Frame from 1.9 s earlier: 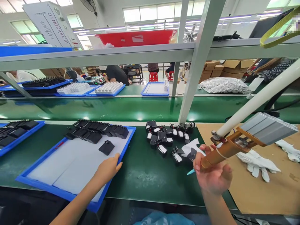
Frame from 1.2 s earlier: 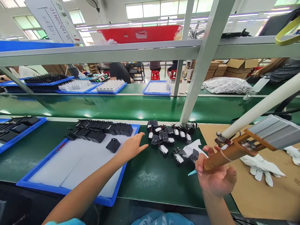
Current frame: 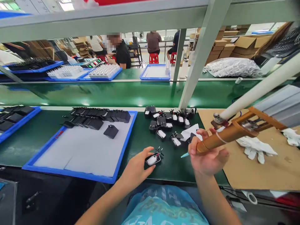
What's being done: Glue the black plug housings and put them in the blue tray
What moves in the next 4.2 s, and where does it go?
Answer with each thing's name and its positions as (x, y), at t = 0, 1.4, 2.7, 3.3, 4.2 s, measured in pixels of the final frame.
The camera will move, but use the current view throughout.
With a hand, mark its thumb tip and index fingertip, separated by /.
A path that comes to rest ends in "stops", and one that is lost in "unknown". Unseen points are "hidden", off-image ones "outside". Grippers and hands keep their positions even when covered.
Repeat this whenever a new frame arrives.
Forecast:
gold glue dispenser with blue tip: (228, 133) (220, 128) (222, 128) (231, 131) (232, 132)
black plug housing: (153, 160) (161, 159) (160, 156) (164, 154) (164, 156)
left hand: (151, 165)/(153, 149) (166, 163)/(162, 155) (164, 161)/(163, 149) (161, 156)/(168, 150) (167, 161)/(168, 154)
right hand: (230, 150)/(209, 133) (211, 146)/(191, 128) (218, 145)/(197, 128) (229, 146)/(208, 131) (234, 149)/(211, 134)

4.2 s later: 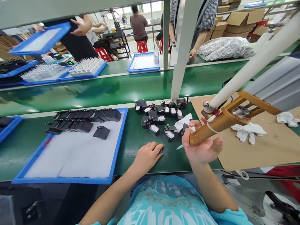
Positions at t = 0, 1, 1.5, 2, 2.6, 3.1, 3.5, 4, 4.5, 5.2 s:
gold glue dispenser with blue tip: (222, 121) (210, 130) (209, 131) (208, 131) (219, 126) (218, 127) (221, 129) (224, 127) (237, 107) (207, 76)
black plug housing: (159, 150) (104, 135) (102, 126) (93, 122) (95, 125) stops
black plug housing: (102, 133) (97, 127) (95, 125) (84, 124) (88, 125) stops
black plug housing: (141, 106) (141, 106) (141, 106) (141, 106) (141, 106) (139, 150) (142, 152) (143, 153) (153, 150) (155, 142)
left hand: (163, 154)/(164, 147) (92, 130)/(104, 128) (103, 124)/(99, 120) (99, 124)/(92, 114) (142, 113)/(139, 97) (137, 156)/(143, 134) (149, 158)/(143, 137) (147, 155)/(142, 136) (156, 151)/(154, 144) (155, 144)/(155, 135)

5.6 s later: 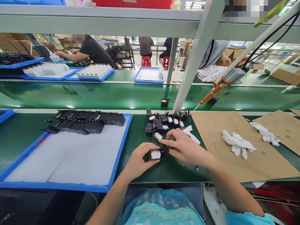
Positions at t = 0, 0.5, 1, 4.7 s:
black plug housing: (155, 154) (149, 157) (148, 157) (146, 157)
black plug housing: (165, 103) (165, 103) (148, 102) (139, 118)
left hand: (159, 159)/(159, 150) (151, 161)/(151, 151) (150, 163)/(150, 151) unknown
right hand: (171, 149)/(159, 142) (162, 134)/(149, 131) (147, 104)/(146, 102) (216, 99)/(224, 92)

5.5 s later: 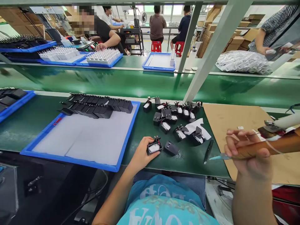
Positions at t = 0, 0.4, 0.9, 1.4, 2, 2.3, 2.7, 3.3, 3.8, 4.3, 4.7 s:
gold glue dispenser with blue tip: (281, 146) (230, 121) (224, 114) (220, 113) (217, 113) (221, 112) (231, 115) (238, 117) (239, 118) (239, 117) (238, 121)
black plug housing: (154, 148) (150, 149) (152, 148) (152, 146) (156, 146) (151, 143) (151, 142) (152, 146) (153, 146) (149, 144) (123, 137)
left hand: (158, 151)/(155, 143) (155, 152)/(151, 142) (158, 150)/(153, 141) (158, 148)/(153, 140) (164, 148)/(158, 138) (157, 147)/(154, 140) (153, 142)/(156, 135) (153, 147)/(157, 136) (154, 146)/(156, 141) (148, 141)/(149, 132) (121, 134)/(120, 125)
right hand: (261, 147)/(240, 133) (220, 135)/(195, 119) (213, 126)/(191, 119) (213, 126)/(190, 112) (214, 130)/(187, 115) (231, 128)/(192, 112) (239, 130)/(206, 117) (243, 131)/(212, 119) (245, 132)/(215, 120) (244, 131)/(215, 118) (228, 133)/(218, 121)

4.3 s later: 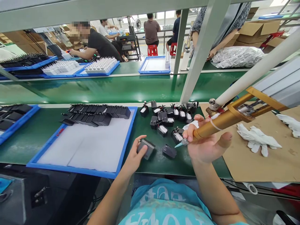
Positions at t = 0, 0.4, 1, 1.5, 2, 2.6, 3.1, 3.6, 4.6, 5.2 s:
gold glue dispenser with blue tip: (226, 118) (227, 122) (237, 121) (238, 122) (227, 120) (225, 120) (220, 120) (223, 120) (231, 121) (232, 121)
black plug housing: (146, 149) (120, 144) (110, 143) stops
black plug housing: (169, 151) (169, 151) (169, 151) (162, 147) (163, 149) (164, 152) (169, 152) (160, 152) (162, 152) (148, 156)
left hand: (146, 145)/(147, 136) (118, 140)/(118, 131) (172, 157)/(161, 135) (164, 151)/(159, 134) (166, 153)/(164, 145) (168, 156)/(164, 148) (173, 156)/(168, 145) (163, 156)/(162, 146) (166, 155)/(168, 146) (145, 144)/(154, 143)
right hand: (234, 132)/(205, 120) (219, 134)/(210, 122) (222, 135)/(217, 123) (224, 137)/(213, 126) (211, 133)/(196, 121) (213, 135)/(197, 121) (207, 137)/(190, 124) (219, 137)/(197, 121) (227, 136)/(208, 124) (231, 136)/(207, 123)

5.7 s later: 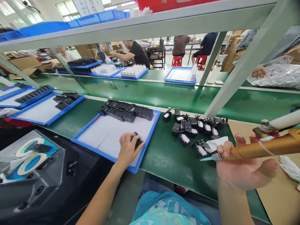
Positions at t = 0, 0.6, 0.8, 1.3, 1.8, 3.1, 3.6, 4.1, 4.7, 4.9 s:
gold glue dispenser with blue tip: (277, 147) (276, 147) (282, 148) (291, 151) (291, 150) (281, 147) (266, 139) (272, 141) (269, 139) (267, 139)
black plug housing: (134, 139) (136, 117) (137, 117) (141, 118) stops
black plug housing: (138, 141) (141, 117) (142, 118) (146, 120) stops
black plug housing: (167, 116) (167, 116) (167, 116) (162, 127) (169, 162) (169, 162) (169, 160) (177, 158) (177, 159) (179, 158)
left hand: (142, 143)/(141, 138) (144, 119)/(143, 114) (152, 115)/(151, 108) (162, 131)/(164, 119) (171, 170)/(176, 148) (171, 168)/(171, 152) (173, 164)/(172, 154) (182, 162)/(180, 153) (181, 163)/(179, 152) (182, 162)/(182, 152)
right hand: (278, 160)/(251, 138) (280, 163)/(250, 142) (283, 165)/(251, 143) (287, 169)/(256, 145) (288, 171)/(256, 146) (276, 166)/(250, 142) (256, 154)/(223, 130) (254, 154)/(228, 134) (253, 153)/(228, 132) (253, 153)/(227, 131)

